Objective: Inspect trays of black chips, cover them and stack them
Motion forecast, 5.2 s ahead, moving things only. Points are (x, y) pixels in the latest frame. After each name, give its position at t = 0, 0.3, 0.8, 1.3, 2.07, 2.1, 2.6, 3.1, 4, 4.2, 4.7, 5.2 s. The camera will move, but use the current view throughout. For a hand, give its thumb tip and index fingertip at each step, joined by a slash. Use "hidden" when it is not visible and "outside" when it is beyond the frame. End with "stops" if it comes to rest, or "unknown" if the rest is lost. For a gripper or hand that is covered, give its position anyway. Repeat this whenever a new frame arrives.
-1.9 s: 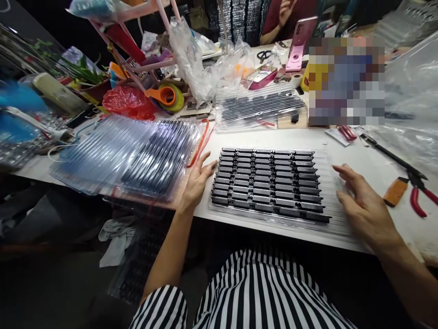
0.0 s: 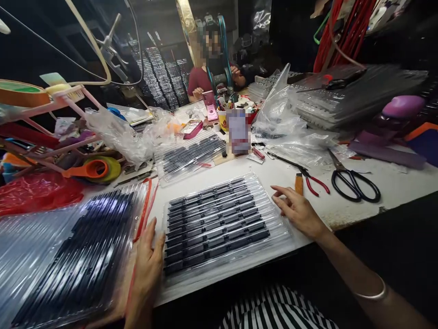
clear tray of black chips: (219, 228) (219, 228) (219, 228) (219, 228) (219, 228) (219, 228) (219, 228) (219, 228) (219, 228) (219, 228) (234, 253) (246, 278)
clear ribbed plastic cover: (222, 228) (222, 226) (229, 220) (223, 224) (229, 222) (229, 222) (224, 227) (224, 227) (224, 227) (224, 227) (236, 248) (249, 273)
left hand: (163, 231)/(158, 219) (167, 228)/(164, 217) (169, 225)/(167, 212) (170, 229)/(170, 216) (171, 235)/(169, 217) (172, 236)/(169, 218) (211, 224)/(204, 204) (228, 225)/(222, 202) (239, 227)/(241, 209) (240, 226)/(241, 209) (165, 278)/(173, 251) (151, 299)/(163, 269)
right hand: (274, 197)/(269, 188) (267, 190)/(260, 182) (262, 184)/(257, 177) (261, 190)/(251, 181) (249, 203)/(240, 188) (249, 204)/(239, 188) (240, 209)/(233, 192) (237, 227)/(229, 198) (259, 214)/(247, 202) (259, 222)/(247, 204) (283, 228)/(264, 214) (304, 228)/(285, 215)

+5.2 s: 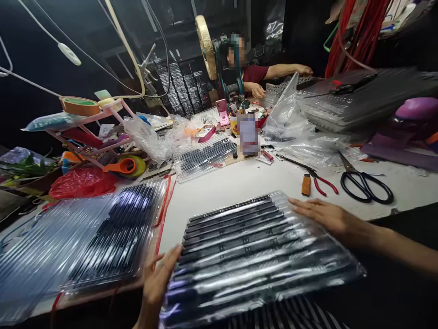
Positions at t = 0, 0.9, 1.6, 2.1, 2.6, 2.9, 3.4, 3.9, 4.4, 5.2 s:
clear tray of black chips: (250, 256) (229, 219) (226, 218) (227, 218) (227, 218) (227, 218) (227, 218) (227, 218) (227, 218) (224, 221)
clear ribbed plastic cover: (253, 254) (231, 217) (229, 207) (259, 165) (268, 143) (258, 165) (230, 162) (228, 217) stops
left hand: (171, 266)/(180, 244) (180, 231)/(179, 220) (174, 238)/(177, 226) unknown
right hand: (306, 219)/(288, 206) (270, 197)/(270, 190) (266, 190)/(268, 174) (301, 183)/(290, 174) (322, 179)/(315, 170) (316, 177)/(309, 161) (286, 193)/(280, 176) (278, 220)/(277, 197) (270, 200)/(268, 184) (238, 212)/(236, 187)

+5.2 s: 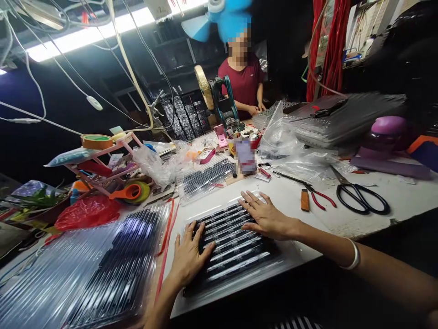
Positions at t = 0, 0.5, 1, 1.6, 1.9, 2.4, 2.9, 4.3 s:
clear tray of black chips: (229, 243) (240, 260) (237, 262) (227, 237) (227, 235) (227, 235) (226, 244) outside
clear ribbed plastic cover: (232, 241) (243, 258) (240, 260) (230, 235) (229, 234) (229, 234) (229, 242) outside
left hand: (210, 240)/(203, 221) (178, 297)/(187, 272) (172, 275)/(176, 250) (185, 227)/(183, 236) (213, 233)/(204, 215) (222, 246)/(204, 215) (185, 238)/(185, 228) outside
right hand: (242, 232)/(238, 207) (292, 233)/(273, 222) (292, 233)/(279, 218) (253, 204)/(266, 208) (237, 229)/(231, 215) (238, 254)/(227, 218) (259, 230)/(252, 216) outside

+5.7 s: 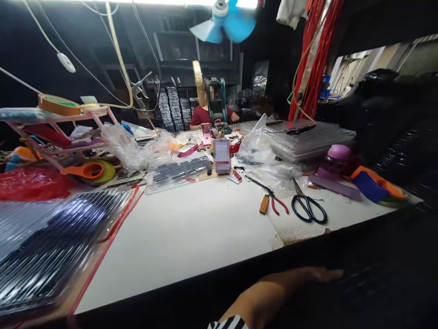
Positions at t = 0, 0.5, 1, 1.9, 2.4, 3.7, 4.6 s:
clear tray of black chips: (55, 242) (55, 242) (47, 244) (19, 271) (156, 261) (194, 225) (192, 227)
clear ribbed plastic cover: (55, 239) (55, 239) (43, 242) (18, 268) (156, 257) (192, 221) (26, 243)

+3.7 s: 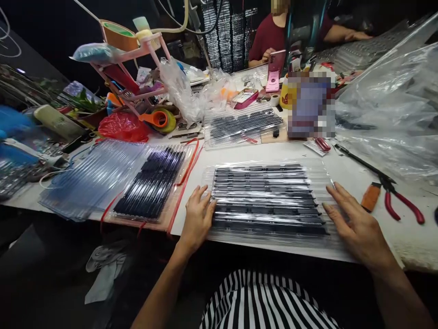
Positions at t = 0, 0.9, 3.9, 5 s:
clear tray of black chips: (266, 198) (263, 200) (247, 214) (251, 222)
clear ribbed plastic cover: (267, 196) (133, 180) (135, 174) (135, 174)
left hand: (214, 202)/(215, 192) (154, 212)/(147, 199) (185, 198)/(191, 181) (186, 204)/(189, 184)
right hand: (329, 207)/(329, 185) (331, 214)/(323, 196) (303, 195)/(284, 186) (306, 217)/(312, 205)

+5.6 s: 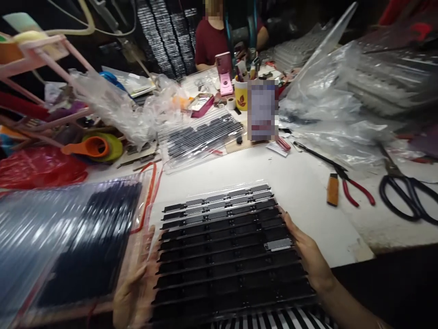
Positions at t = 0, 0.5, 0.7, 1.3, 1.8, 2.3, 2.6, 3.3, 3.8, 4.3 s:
clear tray of black chips: (224, 256) (227, 244) (233, 235) (231, 237) (230, 237) (223, 228) (225, 226) (220, 225) (221, 226) (224, 221)
left hand: (148, 264)/(147, 233) (148, 249)/(151, 225) (139, 241)/(156, 217) (146, 242)/(158, 219) (146, 243)/(159, 221) (130, 255)/(149, 226) (146, 256)/(148, 230) (147, 258)/(154, 232) (145, 256)/(155, 230) (145, 253)/(156, 228)
right hand: (284, 211)/(270, 204) (292, 208)/(272, 203) (285, 208)/(265, 206) (284, 214)/(280, 208) (279, 217)/(270, 211) (291, 207)/(271, 200) (285, 208)/(268, 199) (280, 210)/(265, 203) (284, 211)/(268, 205) (286, 219)/(276, 205)

